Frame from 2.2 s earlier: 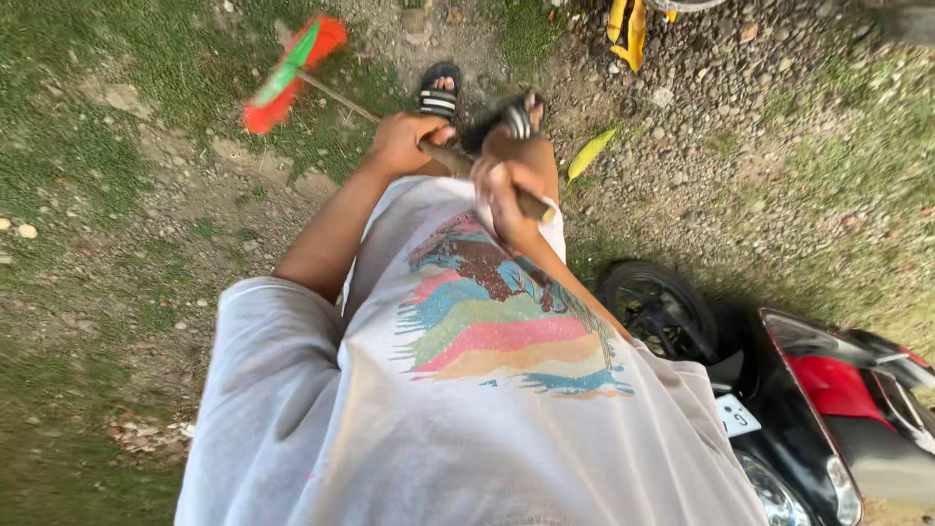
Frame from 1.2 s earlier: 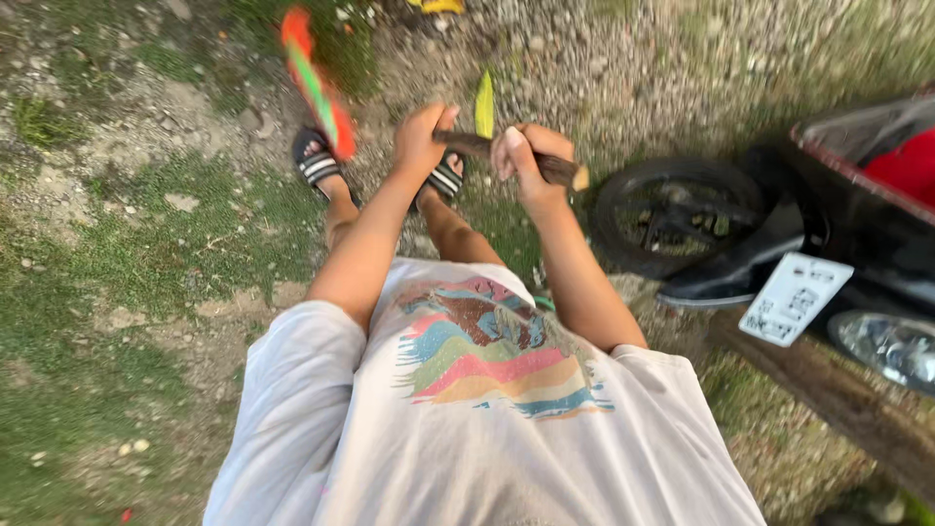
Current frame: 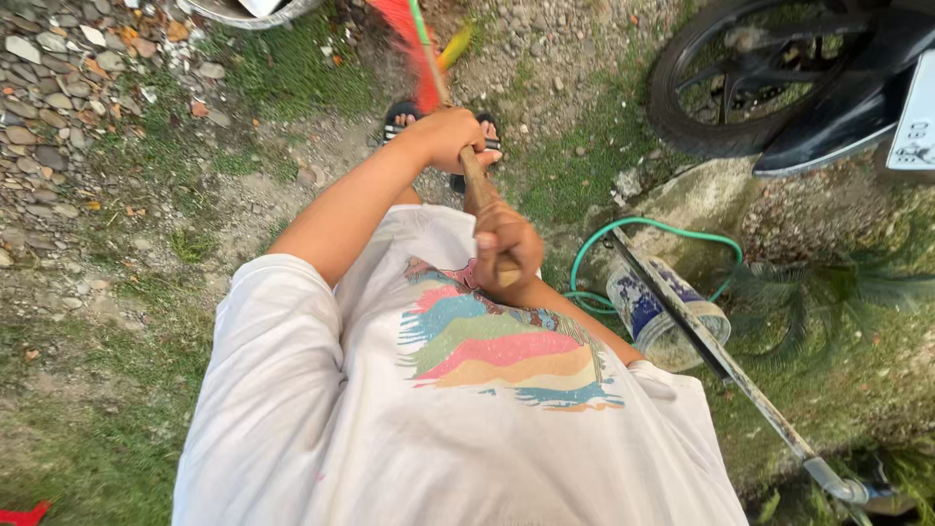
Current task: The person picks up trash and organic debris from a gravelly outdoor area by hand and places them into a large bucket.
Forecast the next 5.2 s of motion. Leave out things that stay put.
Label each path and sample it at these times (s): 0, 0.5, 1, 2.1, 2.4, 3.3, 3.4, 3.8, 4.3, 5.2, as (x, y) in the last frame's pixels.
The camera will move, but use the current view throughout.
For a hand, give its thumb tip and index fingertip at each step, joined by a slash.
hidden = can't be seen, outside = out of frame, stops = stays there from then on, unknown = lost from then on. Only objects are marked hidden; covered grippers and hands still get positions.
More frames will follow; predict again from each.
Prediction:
red and green broom with wooden handle: (453, 124) (448, 62) (459, 61) (448, 142) (414, 192) (306, 283) (328, 327) (327, 299) (253, 226) (403, 202)
left hand: (493, 160)/(462, 162) (473, 99)/(458, 104) (499, 76)/(472, 94) (490, 167)/(469, 177) (462, 220)/(446, 220) (345, 303)/(333, 302) (360, 343)/(348, 337) (350, 297)/(342, 296) (281, 187)/(260, 196) (427, 110)/(425, 115)
right hand: (482, 229)/(494, 242) (382, 204)/(402, 204) (443, 231)/(469, 233) (454, 305)/(468, 294) (449, 405)/(461, 383) (308, 436)/(318, 430) (319, 514)/(340, 487) (299, 425)/(315, 416) (246, 116)/(277, 128) (378, 80)/(379, 83)

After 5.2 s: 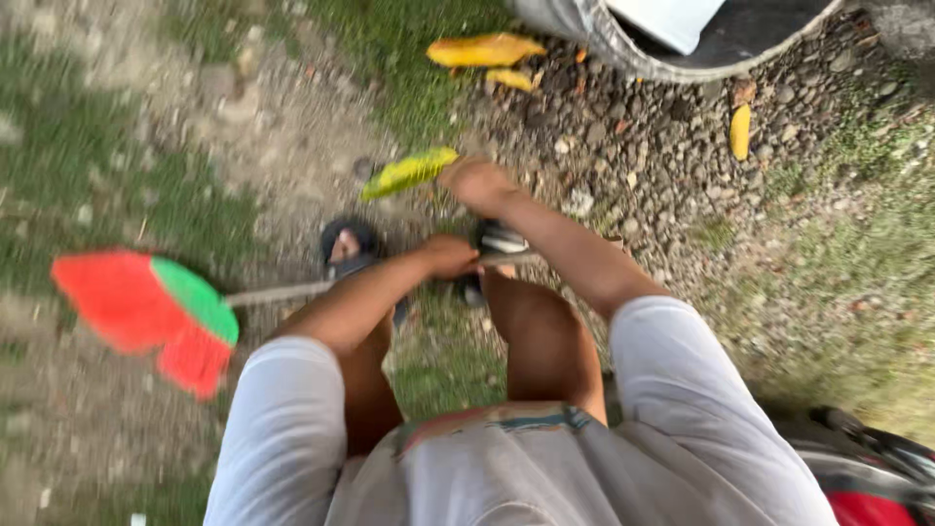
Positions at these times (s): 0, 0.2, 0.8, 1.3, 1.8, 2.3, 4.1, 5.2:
red and green broom with wooden handle: (307, 289) (380, 249) (380, 249) (380, 249) (380, 249) (380, 249) (326, 88) outside
long yellow-green leaf: (409, 172) (409, 172) (461, 107) (472, 92) (470, 90) (434, 96) (816, 23) hidden
long orange-yellow leaf: (484, 51) (484, 51) (485, 54) (467, 44) (463, 42) (459, 40) outside hidden
left hand: (480, 273)/(464, 265) (448, 209)/(444, 189) (457, 120)/(447, 112) (459, 104)/(451, 95) (446, 104)/(445, 101) (433, 72)/(425, 53) (323, 129)/(316, 98) outside
right hand: (478, 184)/(470, 182) (446, 168)/(438, 153) (509, 83)/(510, 37) (500, 79)/(504, 72) (501, 73)/(504, 72) (493, 77)/(498, 70) outside outside

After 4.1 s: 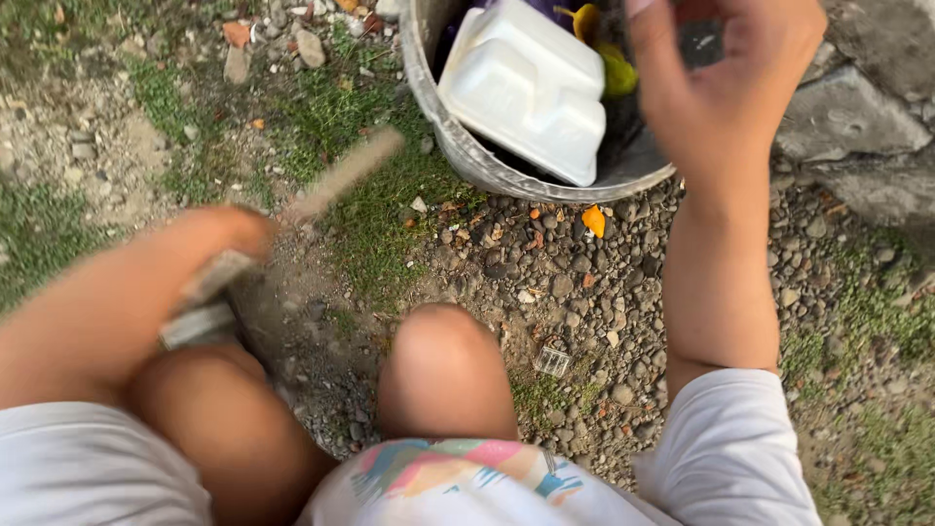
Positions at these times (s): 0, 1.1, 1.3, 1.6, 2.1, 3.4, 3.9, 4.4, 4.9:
red and green broom with wooden handle: (278, 226) (216, 86) stops
long tan dry leaf: hidden outside outside outside outside outside outside (592, 3) outside
left hand: (272, 264)/(277, 239) outside outside outside outside outside outside outside outside
right hand: (622, 0)/(639, 2) outside outside outside outside outside outside outside outside

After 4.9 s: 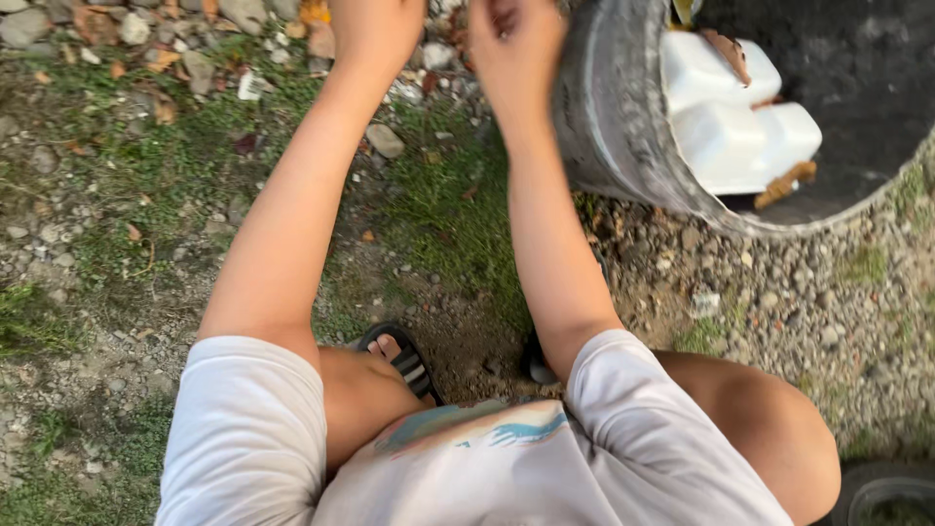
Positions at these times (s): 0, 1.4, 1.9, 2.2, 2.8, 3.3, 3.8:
left hand: outside outside outside (434, 37)/(423, 44) outside outside outside
right hand: outside outside outside (435, 24)/(430, 18) outside outside outside

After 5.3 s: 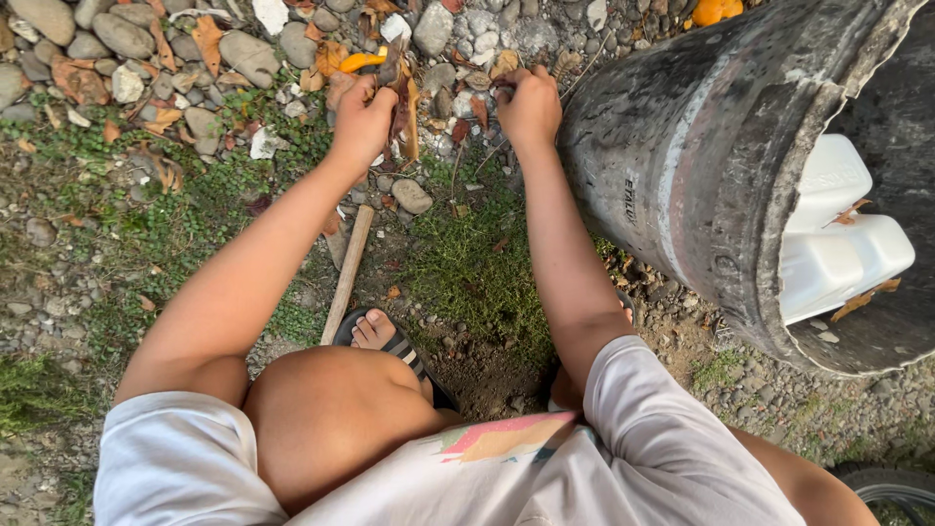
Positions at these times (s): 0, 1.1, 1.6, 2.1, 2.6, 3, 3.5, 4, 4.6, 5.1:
bunch of dry brown leaves: (403, 105) (313, 76) (273, 69) (271, 85) (274, 88) (278, 90) (286, 87) (274, 83) (285, 84) outside
orange peel strip: (362, 60) (362, 60) (362, 60) (362, 60) (362, 60) (362, 60) (335, 61) (308, 62) (318, 34) (861, 15)
left hand: (390, 92)/(397, 90) (303, 69)/(300, 78) (264, 63)/(259, 71) (263, 77)/(254, 83) (268, 80)/(261, 92) (272, 80)/(264, 94) (280, 79)/(270, 88) (272, 77)/(260, 93) (283, 72)/(271, 87) (847, 54)/(801, 12)
right hand: (503, 96)/(509, 81) outside outside (358, 26)/outside (311, 72)/(312, 33) (349, 23)/outside (360, 77)/(366, 71) (336, 74)/(331, 58) (342, 62)/(337, 39) (820, 133)/outside

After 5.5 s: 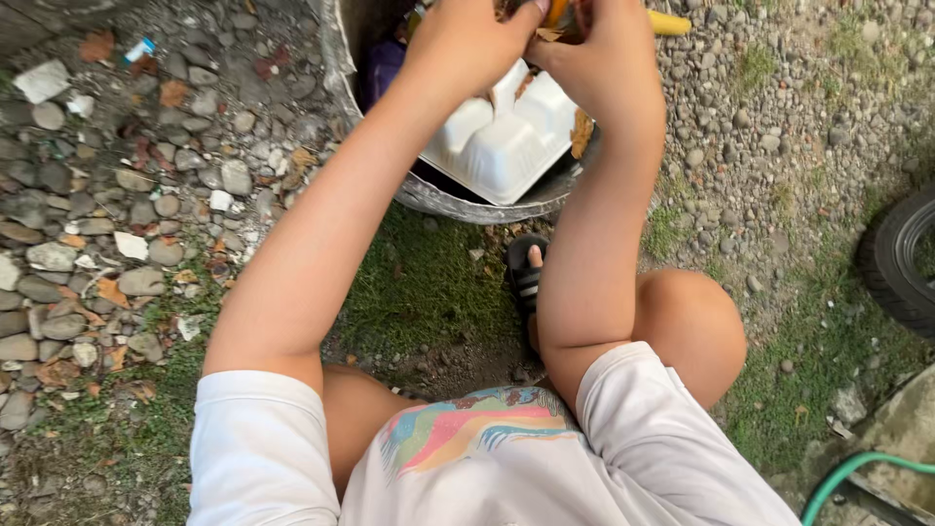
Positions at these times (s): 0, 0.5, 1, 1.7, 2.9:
right hand: (525, 38)/outside outside (221, 284)/(206, 279) (250, 363)/(245, 350) (238, 355)/(229, 344)

